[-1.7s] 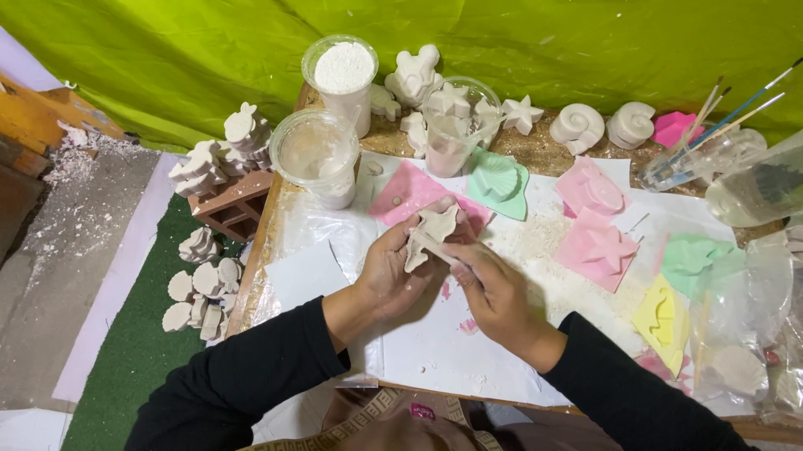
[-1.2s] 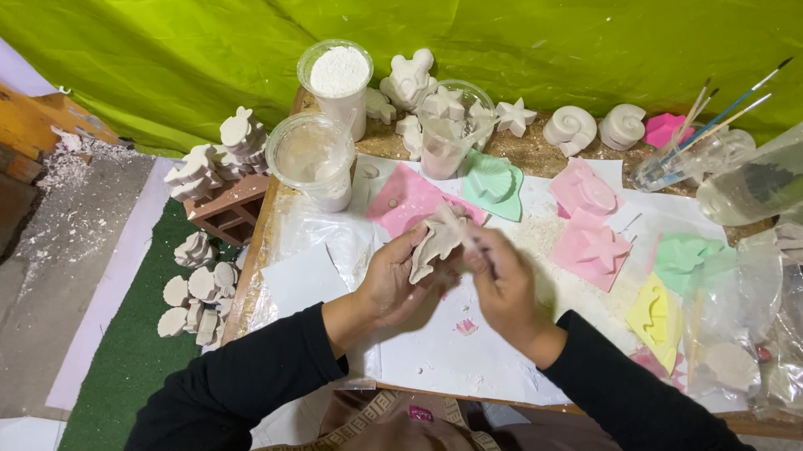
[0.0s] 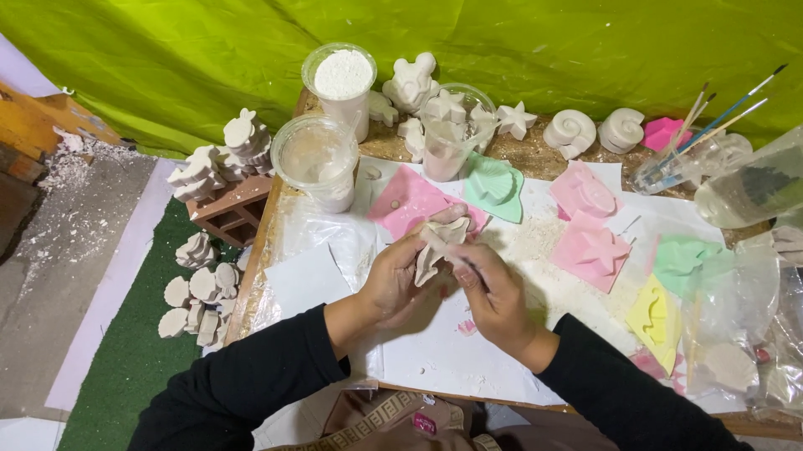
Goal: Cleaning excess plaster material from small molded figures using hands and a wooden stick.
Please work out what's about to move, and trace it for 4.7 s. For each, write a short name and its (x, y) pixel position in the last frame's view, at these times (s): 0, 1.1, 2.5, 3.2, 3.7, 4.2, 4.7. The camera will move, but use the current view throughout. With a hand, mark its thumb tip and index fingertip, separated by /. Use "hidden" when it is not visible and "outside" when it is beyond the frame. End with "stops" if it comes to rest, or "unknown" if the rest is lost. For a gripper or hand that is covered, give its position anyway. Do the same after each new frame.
white plaster figure: (437, 247) (429, 239) (478, 232) (427, 254) (429, 256) (424, 242) (423, 243)
flat wooden stick: (449, 251) (425, 273) (519, 242) (448, 252) (437, 253) (423, 274) (440, 247)
left hand: (434, 236)/(465, 206) (419, 225)/(453, 204) (464, 264)/(447, 218) (424, 221)/(445, 236) (433, 223)/(459, 227) (416, 215)/(440, 216) (415, 214)/(442, 208)
right hand: (460, 261)/(446, 241) (442, 285)/(426, 271) (493, 244)/(517, 238) (472, 262)/(452, 240) (458, 263)/(442, 249) (443, 281)/(425, 264) (460, 261)/(446, 245)

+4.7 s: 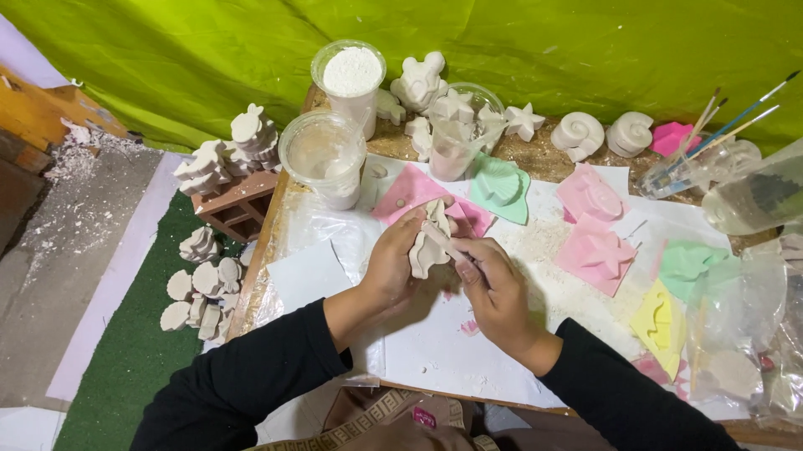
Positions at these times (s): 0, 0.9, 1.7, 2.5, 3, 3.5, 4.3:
white plaster figure: (429, 241) (420, 234) (414, 231) (428, 248) (424, 246) (432, 257) (430, 258)
flat wooden stick: (447, 244) (445, 245) (426, 273) (434, 255) (426, 276) (464, 233) (458, 246)
left hand: (423, 211)/(449, 206) (401, 208)/(430, 208) (394, 209)/(419, 209) (434, 201)/(465, 218) (419, 204)/(437, 222) (430, 207)/(447, 233) (435, 211)/(448, 238)
right hand: (467, 259)/(453, 243) (461, 266)/(451, 247) (442, 283)/(430, 282) (453, 269)/(441, 252) (448, 281)/(432, 273) (485, 246)/(471, 232) (479, 257)/(459, 242)

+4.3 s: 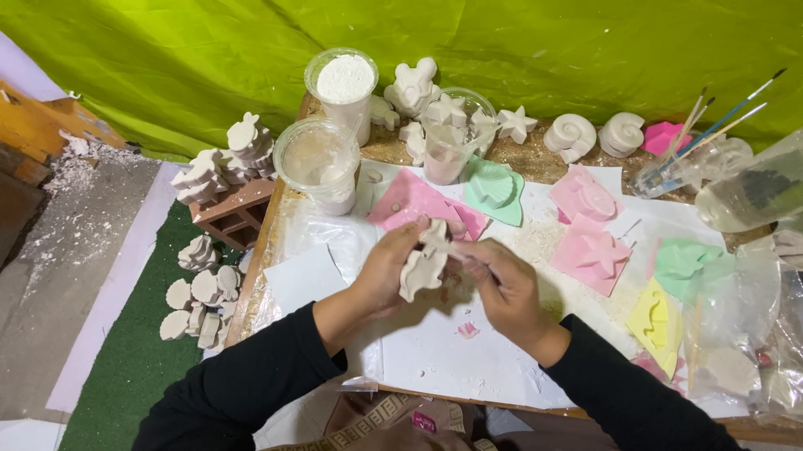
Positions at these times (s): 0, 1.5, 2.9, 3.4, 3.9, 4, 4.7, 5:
flat wooden stick: (452, 249) (461, 244) (441, 258) (448, 254) (442, 256) (442, 257) (432, 268) (436, 266)
left hand: (428, 215)/(442, 242) (437, 233)/(450, 258) (443, 222)/(449, 253) (451, 234)/(452, 259) (449, 232)/(453, 258) (445, 227)/(448, 255) (402, 228)/(432, 210) (406, 218)/(438, 204)
right hand: (472, 259)/(452, 245) (481, 260)/(465, 243) (467, 260)/(443, 248) (478, 252)/(456, 246) (470, 255)/(447, 249) (469, 258)/(446, 252) (443, 287)/(434, 264) (456, 273)/(442, 256)

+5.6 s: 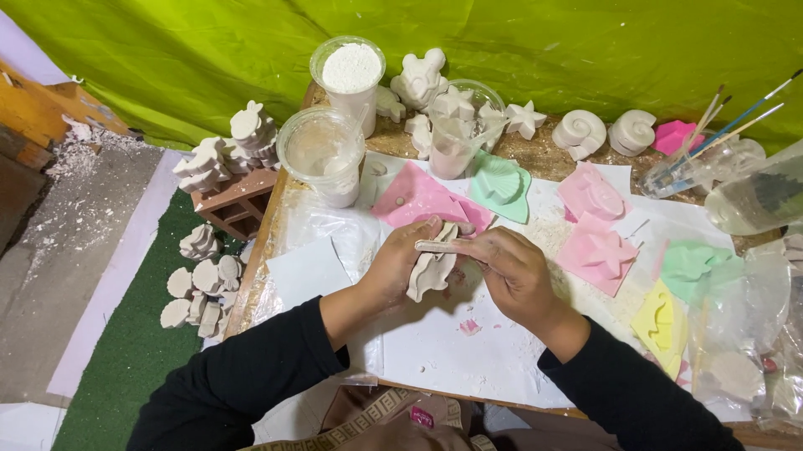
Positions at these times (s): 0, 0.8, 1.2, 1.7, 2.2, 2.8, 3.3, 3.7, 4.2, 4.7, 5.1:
white plaster figure: (433, 264) (435, 264) (429, 260) (435, 265) (432, 262) (435, 263) (433, 274) (428, 264) (422, 252) (416, 240) (418, 235)
flat wooden stick: (445, 248) (457, 244) (456, 235) (454, 242) (453, 252) (474, 232) (470, 236) (460, 246) (451, 253) (441, 257) (430, 275)
left hand: (443, 211)/(451, 240) (432, 219)/(460, 213) (430, 216)/(452, 218) (442, 220)/(459, 228) (439, 215)/(464, 218) (445, 224)/(465, 229) (446, 227)/(462, 241) (443, 217)/(460, 237) (425, 202)/(440, 218) (408, 199)/(433, 199) (400, 199)/(428, 194)
right hand: (475, 248)/(452, 243) (487, 253)/(467, 237) (485, 245)/(467, 233) (483, 253)/(463, 242) (483, 257)/(465, 249) (498, 245)/(483, 232) (496, 249)/(481, 235) (482, 261)/(468, 247) (477, 267)/(461, 253) (463, 272)/(449, 252) (444, 286)/(433, 267)

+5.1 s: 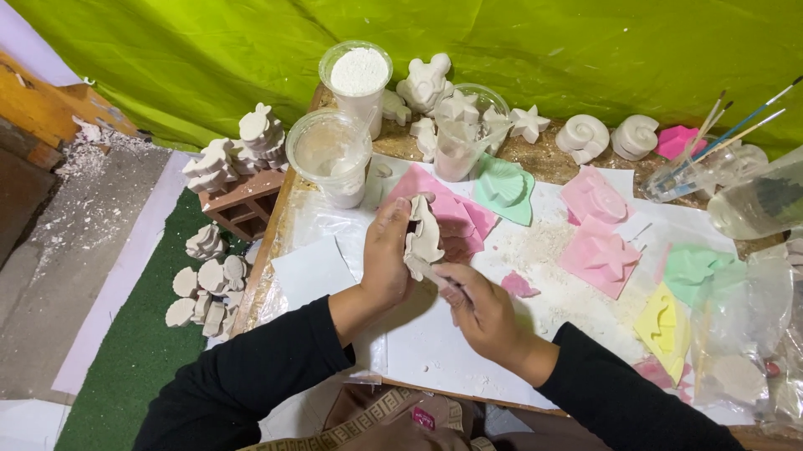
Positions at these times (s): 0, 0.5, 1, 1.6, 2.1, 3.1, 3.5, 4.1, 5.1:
white plaster figure: (423, 237) (420, 239) (422, 239) (422, 242) (434, 251) (439, 265) (438, 266) (465, 252) (455, 230)
flat wooden stick: (434, 276) (443, 274) (428, 277) (434, 275) (428, 272) (475, 248) (465, 245) (484, 246) (499, 235)
left hand: (406, 200)/(433, 196) (404, 202)/(428, 200) (416, 198)/(439, 202) (418, 199)/(434, 206) (431, 214)/(451, 220) (451, 223)/(464, 242) (451, 220)/(463, 239) (488, 304)/(468, 221) (449, 220)/(458, 221)
right hand: (448, 287)/(437, 268) (456, 282)/(441, 266) (444, 285)/(431, 274) (454, 280)/(437, 268) (464, 277)/(449, 271) (490, 251)/(481, 248) (487, 260)/(474, 255) (467, 261)/(463, 257) (478, 250)/(477, 237)

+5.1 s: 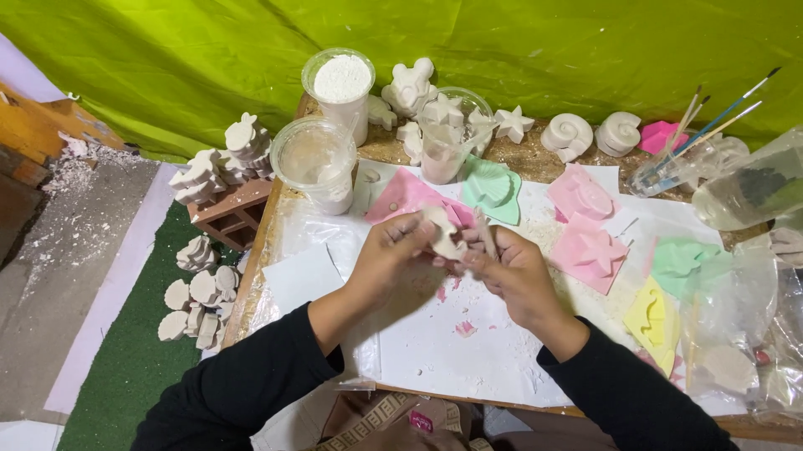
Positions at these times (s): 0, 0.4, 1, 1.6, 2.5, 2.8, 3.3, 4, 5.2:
white plaster figure: (443, 234) (438, 240) (424, 259) (422, 255) (409, 245) (415, 249) (425, 259) stops
flat wooden stick: (487, 238) (474, 246) (434, 248) (423, 264) (417, 277) (432, 273) (445, 263) (430, 269) (442, 280)
left hand: (436, 225)/(446, 225) (418, 215)/(451, 207) (417, 213)/(449, 246) (410, 208)/(435, 237) (391, 206)/(412, 231) (397, 208)/(416, 237) (416, 224)/(433, 254) (416, 218)/(447, 236) (415, 218)/(442, 232)
right hand: (466, 253)/(465, 240) (457, 265)/(449, 256) (448, 267)/(445, 253) (447, 282)/(437, 276) (431, 292)/(427, 287) (432, 289)/(439, 281) (453, 275)/(451, 277) (442, 283)/(446, 291) (447, 287)/(445, 292)

